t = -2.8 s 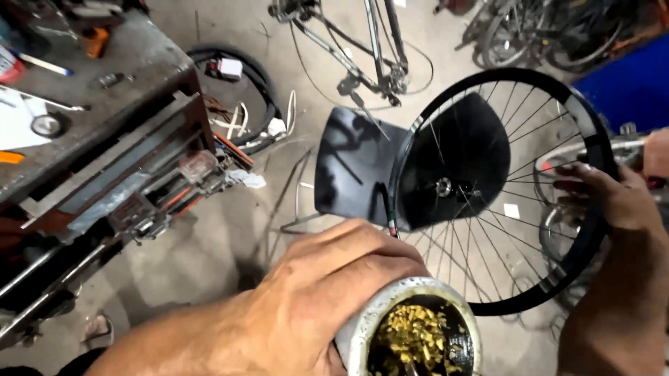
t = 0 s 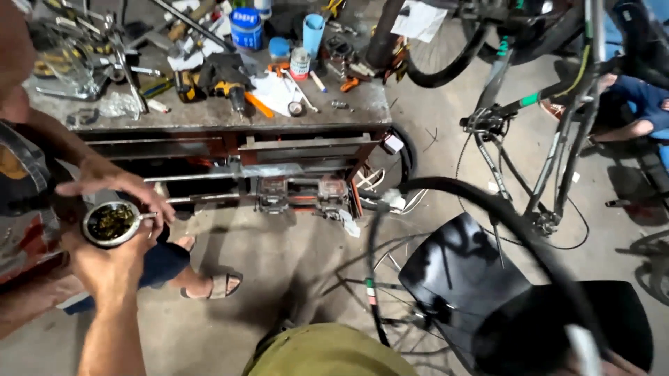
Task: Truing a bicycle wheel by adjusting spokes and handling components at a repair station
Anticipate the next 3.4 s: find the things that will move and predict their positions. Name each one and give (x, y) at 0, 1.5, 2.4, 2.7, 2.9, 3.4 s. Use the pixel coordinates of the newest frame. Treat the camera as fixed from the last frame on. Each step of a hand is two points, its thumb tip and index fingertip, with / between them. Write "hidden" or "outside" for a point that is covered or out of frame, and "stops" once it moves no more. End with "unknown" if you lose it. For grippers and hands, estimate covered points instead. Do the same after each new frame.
metal-rimmed mate cup: (111, 223) (84, 264) stops
black spoked bicycle wheel: (481, 298) (311, 233) (230, 206) (197, 198) (189, 188) (225, 202)
left hand: (66, 199)/(132, 193) (308, 197)/(314, 211) (225, 177)/(238, 197) (187, 170)/(203, 193) (174, 162)/(191, 179) (127, 165)/(149, 183)
right hand: (569, 366)/(575, 346) (347, 259)/(352, 258) (275, 218)/(283, 218) (250, 204)/(253, 209) (233, 193)/(246, 197) (253, 205)/(254, 205)

